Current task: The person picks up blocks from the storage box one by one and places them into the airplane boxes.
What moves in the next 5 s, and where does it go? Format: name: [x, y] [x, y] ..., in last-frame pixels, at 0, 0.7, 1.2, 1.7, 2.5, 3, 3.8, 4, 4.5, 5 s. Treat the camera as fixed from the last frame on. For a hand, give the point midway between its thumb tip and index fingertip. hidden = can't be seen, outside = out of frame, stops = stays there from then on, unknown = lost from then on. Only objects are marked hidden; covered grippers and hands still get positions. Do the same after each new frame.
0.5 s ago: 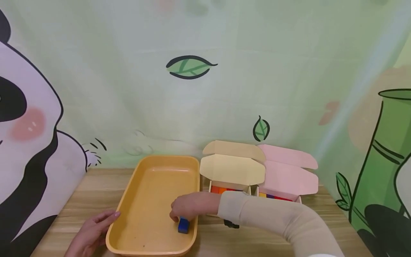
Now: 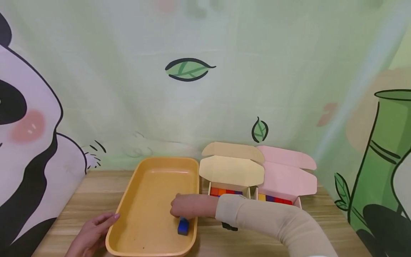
light blue block: hidden [160, 208] [178, 197] [218, 195] [283, 210] [283, 216] stops
right hand: [182, 209] [163, 201] [179, 193] [214, 193] [274, 206] [274, 214] [273, 214] [273, 213] [268, 210] [202, 209]

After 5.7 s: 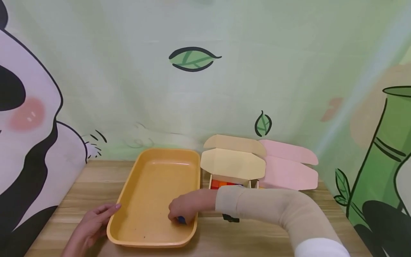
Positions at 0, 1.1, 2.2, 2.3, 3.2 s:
dark blue block: [182, 219] [220, 188] [293, 209] [293, 210] [290, 212]
right hand: [183, 215] [214, 188] [283, 206] [282, 207] [266, 193]

